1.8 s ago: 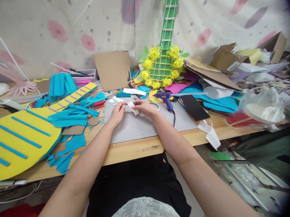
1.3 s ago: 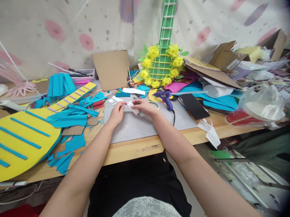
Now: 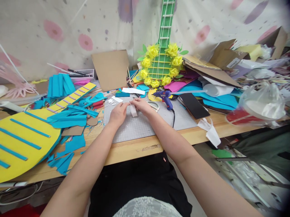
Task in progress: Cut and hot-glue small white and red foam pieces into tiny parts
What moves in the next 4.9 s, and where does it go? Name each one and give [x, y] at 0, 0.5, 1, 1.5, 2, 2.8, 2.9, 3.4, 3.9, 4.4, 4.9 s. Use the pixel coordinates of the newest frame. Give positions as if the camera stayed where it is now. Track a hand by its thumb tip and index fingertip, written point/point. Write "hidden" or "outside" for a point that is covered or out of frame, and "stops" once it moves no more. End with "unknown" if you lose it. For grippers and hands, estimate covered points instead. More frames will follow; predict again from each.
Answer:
white paper strip: [132, 108] [132, 109] [131, 109] [129, 106] [128, 105] [125, 101] [125, 100] [126, 100] [125, 98] [127, 99] [126, 101]
left hand: [125, 107]/[130, 105] [125, 107]/[129, 105] [127, 107]/[128, 106] [124, 105]/[125, 106] [126, 101]/[126, 100] [122, 101]/[115, 100] [122, 102]/[114, 101] [121, 102]/[114, 101] [122, 101]/[118, 100] stops
right hand: [130, 102]/[132, 104] [130, 103]/[132, 105] [128, 104]/[130, 106] [127, 102]/[128, 104] [126, 101]/[128, 103] [126, 102]/[128, 97] [127, 102]/[128, 96] [126, 101]/[129, 94] [121, 103]/[127, 95] [125, 105]/[128, 97] [122, 106]/[126, 96]

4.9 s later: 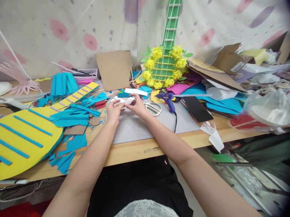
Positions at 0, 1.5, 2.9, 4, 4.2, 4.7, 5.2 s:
left hand: [125, 102]/[120, 101] [123, 102]/[114, 102] [126, 104]/[117, 102] [126, 102]/[114, 104] [125, 103]/[114, 103] [125, 101]/[119, 102] [125, 103]/[117, 102]
right hand: [125, 106]/[129, 97] [125, 106]/[128, 98] [130, 98]/[135, 95] [125, 104]/[131, 96] [124, 107]/[130, 96] [125, 105]/[133, 95] [129, 99]/[135, 95]

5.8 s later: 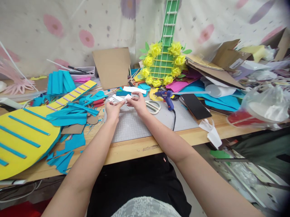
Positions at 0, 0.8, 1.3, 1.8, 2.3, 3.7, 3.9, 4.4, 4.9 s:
left hand: [124, 101]/[113, 102] [124, 101]/[111, 102] [124, 99]/[117, 100] [124, 102]/[116, 101] [125, 101]/[114, 102] [125, 102]/[116, 102] [124, 99]/[118, 100] [125, 101]/[116, 101] [125, 101]/[114, 102]
right hand: [127, 99]/[132, 94] [123, 105]/[128, 94] [123, 104]/[130, 95] [126, 98]/[133, 93] [126, 99]/[132, 94] [123, 105]/[127, 96] [124, 105]/[129, 96] [125, 100]/[130, 95] [126, 101]/[130, 95]

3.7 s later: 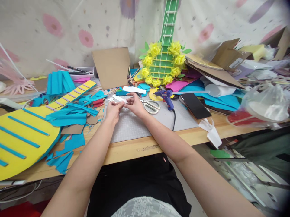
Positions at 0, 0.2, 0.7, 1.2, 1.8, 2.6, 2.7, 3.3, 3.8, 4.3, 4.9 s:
left hand: [125, 102]/[115, 102] [124, 99]/[118, 100] [124, 101]/[116, 101] [125, 101]/[114, 102] [124, 102]/[113, 103] [124, 101]/[116, 100] [123, 101]/[115, 100] [124, 101]/[119, 100] [123, 101]/[116, 100] [118, 100]/[111, 101] [121, 102]/[114, 101]
right hand: [123, 105]/[127, 96] [123, 105]/[128, 96] [125, 100]/[130, 95] [125, 101]/[129, 95] [124, 104]/[127, 97] [123, 105]/[127, 99] [122, 105]/[126, 100] [124, 104]/[127, 99] [122, 104]/[127, 99] [159, 108]/[166, 111] [163, 96]/[164, 98]

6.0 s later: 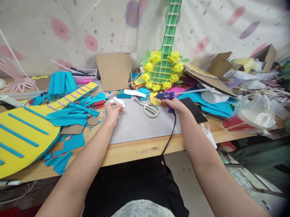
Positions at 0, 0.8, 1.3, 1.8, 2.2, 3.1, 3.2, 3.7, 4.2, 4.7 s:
blue hot glue gun: [167, 96] [144, 99] [138, 101] [138, 100] [137, 99] [138, 100] [138, 100] [163, 93] [166, 100] [167, 102]
right hand: [161, 101]/[161, 101] [141, 104]/[142, 105] [135, 106]/[140, 109] [135, 105]/[138, 107] [134, 103]/[138, 106] [135, 105]/[139, 107] [135, 105]/[139, 107] [158, 96]/[159, 99] [161, 105]/[166, 104] [128, 110]/[131, 109]

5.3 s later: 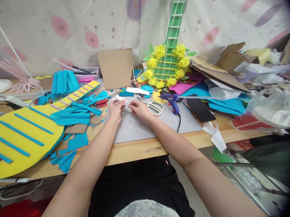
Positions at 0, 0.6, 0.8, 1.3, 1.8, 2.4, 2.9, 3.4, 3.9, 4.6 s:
white paper strip: [126, 104] [127, 105] [128, 104] [129, 105] [128, 104] [127, 103] [130, 103] [133, 102] [132, 101] [129, 102]
left hand: [125, 100]/[118, 100] [126, 100]/[119, 100] [129, 101]/[121, 101] [128, 101]/[122, 100] [128, 101]/[119, 101] [121, 95]/[121, 100] [125, 108]/[128, 97] [128, 110]/[135, 101] [125, 100]/[121, 101] [127, 98]/[123, 105]
right hand: [128, 106]/[130, 109] [128, 107]/[130, 108] [126, 107]/[130, 104] [128, 104]/[130, 107] [127, 105]/[129, 107] [127, 106]/[129, 108] [131, 104]/[132, 106] [134, 103]/[136, 104] [131, 104]/[134, 106] [130, 106]/[132, 108]

